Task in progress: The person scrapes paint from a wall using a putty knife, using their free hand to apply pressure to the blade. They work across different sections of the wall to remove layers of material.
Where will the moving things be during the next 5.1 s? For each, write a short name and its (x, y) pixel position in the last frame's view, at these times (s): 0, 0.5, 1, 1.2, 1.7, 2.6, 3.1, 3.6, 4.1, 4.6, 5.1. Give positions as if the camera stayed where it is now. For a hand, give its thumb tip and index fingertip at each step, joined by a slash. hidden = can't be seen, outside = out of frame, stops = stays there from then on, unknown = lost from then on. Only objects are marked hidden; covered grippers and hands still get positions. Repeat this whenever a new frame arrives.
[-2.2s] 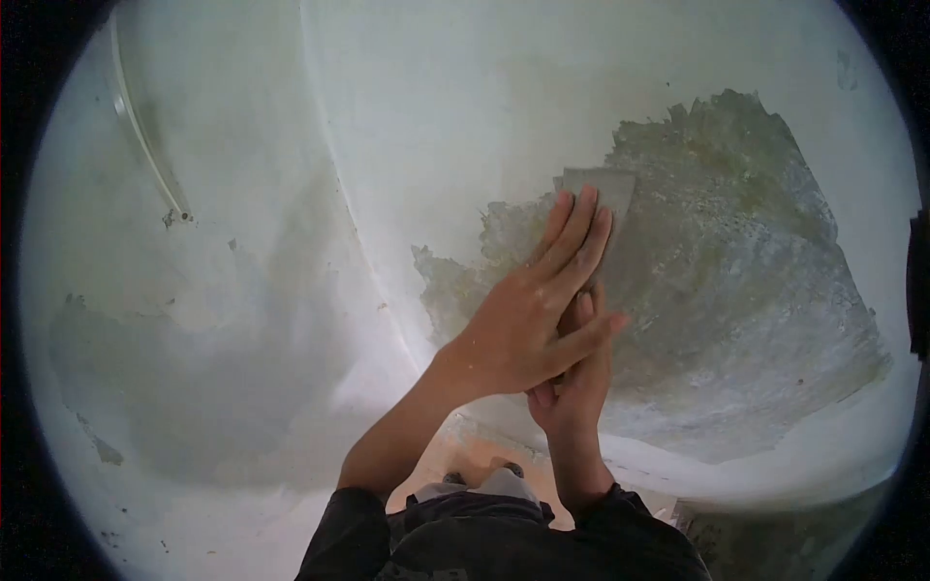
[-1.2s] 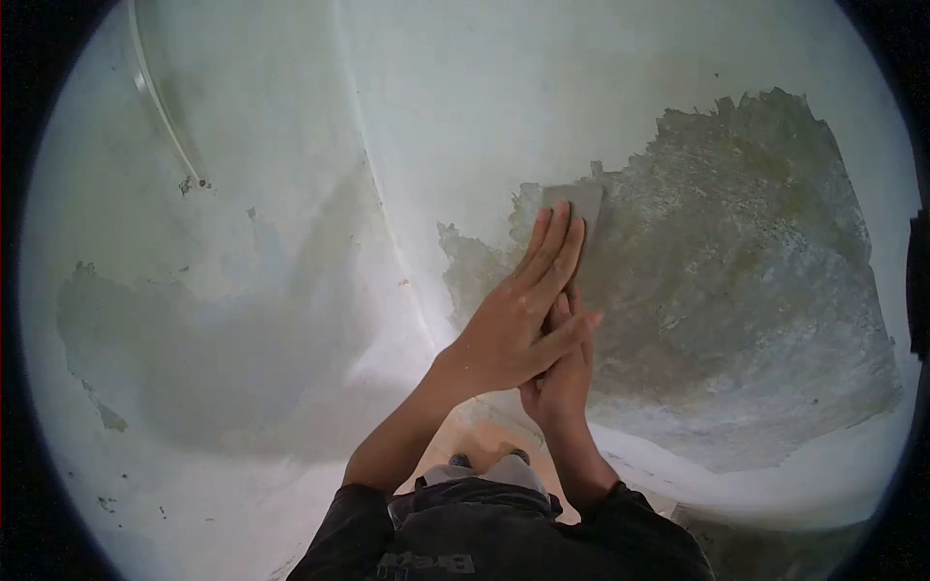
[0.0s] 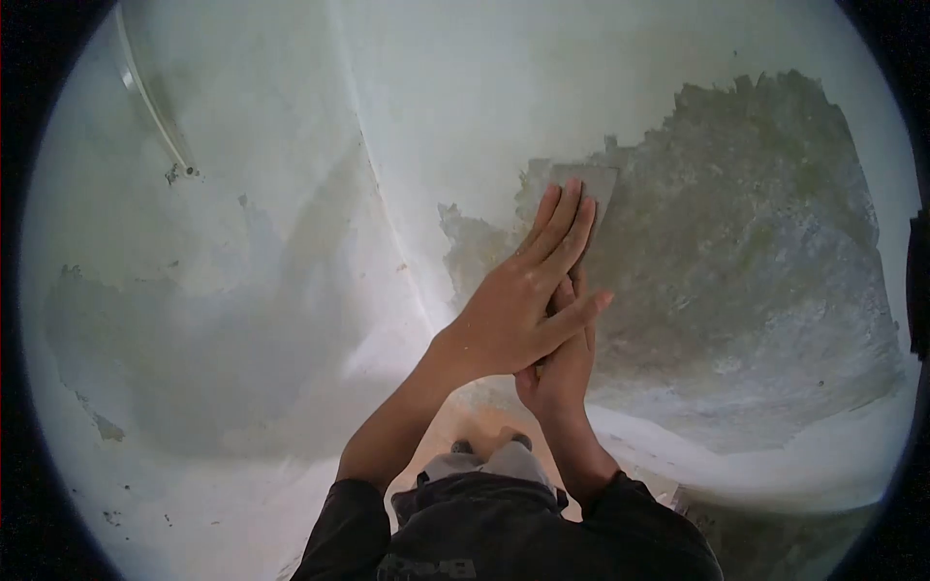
putty knife with yellow handle: (574, 251) (569, 256) (546, 259) (555, 272) (544, 267) (546, 255) (549, 248) (548, 255) (519, 394) (513, 436) (505, 480)
left hand: (604, 299)/(591, 199) (599, 291)/(578, 195) (573, 284)/(541, 203) (580, 301)/(552, 213) (558, 302)/(531, 228) (569, 310)/(531, 221) unknown
right hand: (567, 284)/(557, 247) (565, 281)/(545, 246) (547, 283)/(522, 265) (552, 301)/(535, 271) (540, 295)/(537, 262) (545, 282)/(540, 254) (548, 271)/(536, 247) (550, 280)/(537, 248) (526, 409)/(519, 393) (523, 451)/(504, 426) (516, 507)/(502, 475)

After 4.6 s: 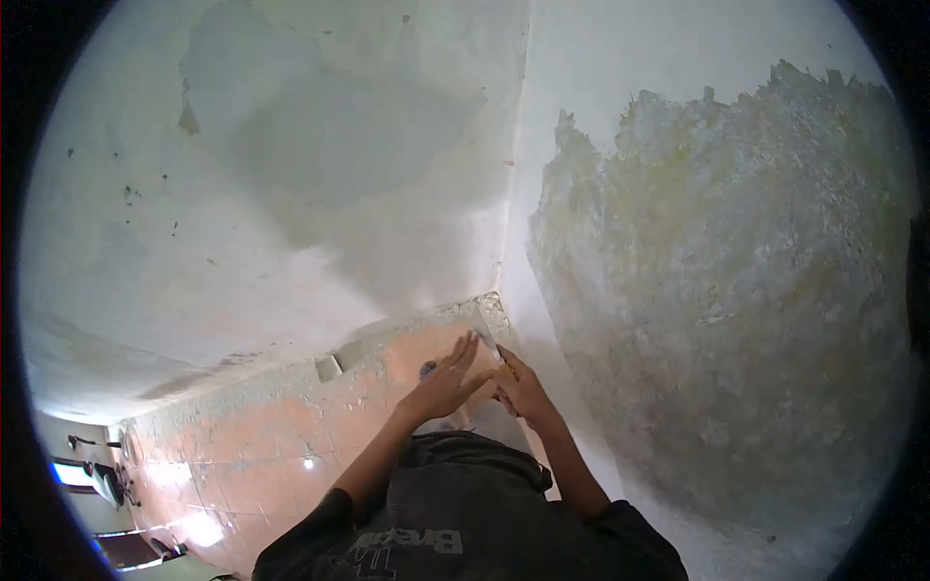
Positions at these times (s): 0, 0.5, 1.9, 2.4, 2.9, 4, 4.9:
putty knife with yellow handle: (494, 353) (456, 384) (513, 354) (597, 279) (614, 214) (609, 203) (606, 200)
left hand: (488, 375)/(470, 338) (465, 405)/(445, 352) (513, 373)/(510, 310) (596, 303)/(599, 241) (613, 229)/(615, 178) (602, 218)/(614, 166) (600, 213)/(613, 161)
right hand: (491, 372)/(495, 341) (444, 414)/(458, 380) (493, 396)/(509, 364) (582, 324)/(589, 287) (612, 245)/(606, 223) (597, 227)/(598, 210) (594, 230)/(601, 215)

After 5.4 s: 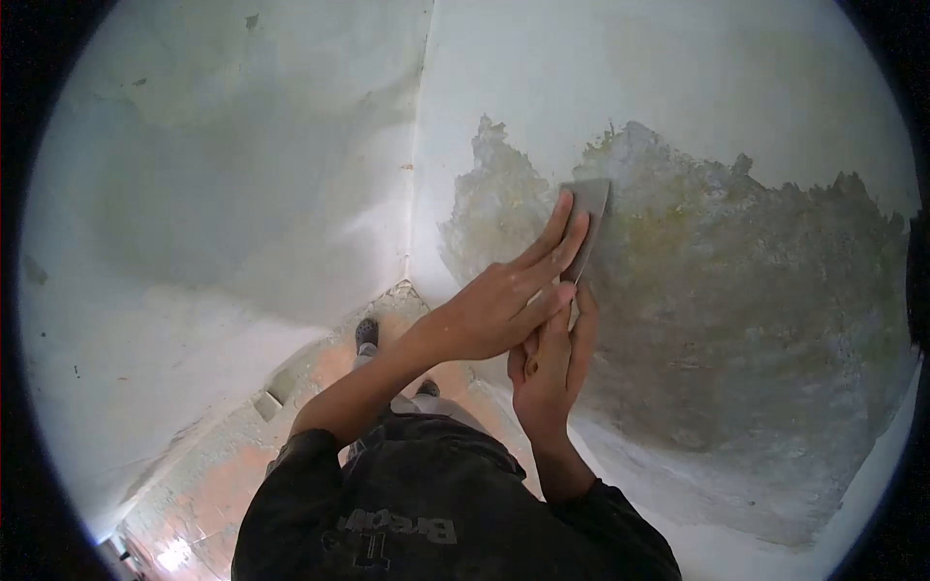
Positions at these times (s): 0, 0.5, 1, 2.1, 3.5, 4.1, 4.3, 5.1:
left hand: (573, 288)/(582, 209) (571, 289)/(584, 208) (574, 285)/(586, 202) (573, 275)/(595, 191) (573, 269)/(596, 179) (577, 273)/(597, 181) (577, 282)/(598, 186) (578, 274)/(601, 181)
right hand: (569, 310)/(566, 276) (566, 309)/(565, 274) (569, 309)/(570, 269) (566, 298)/(568, 260) (559, 291)/(560, 257) (570, 294)/(564, 261) (570, 301)/(567, 266) (563, 298)/(567, 268)

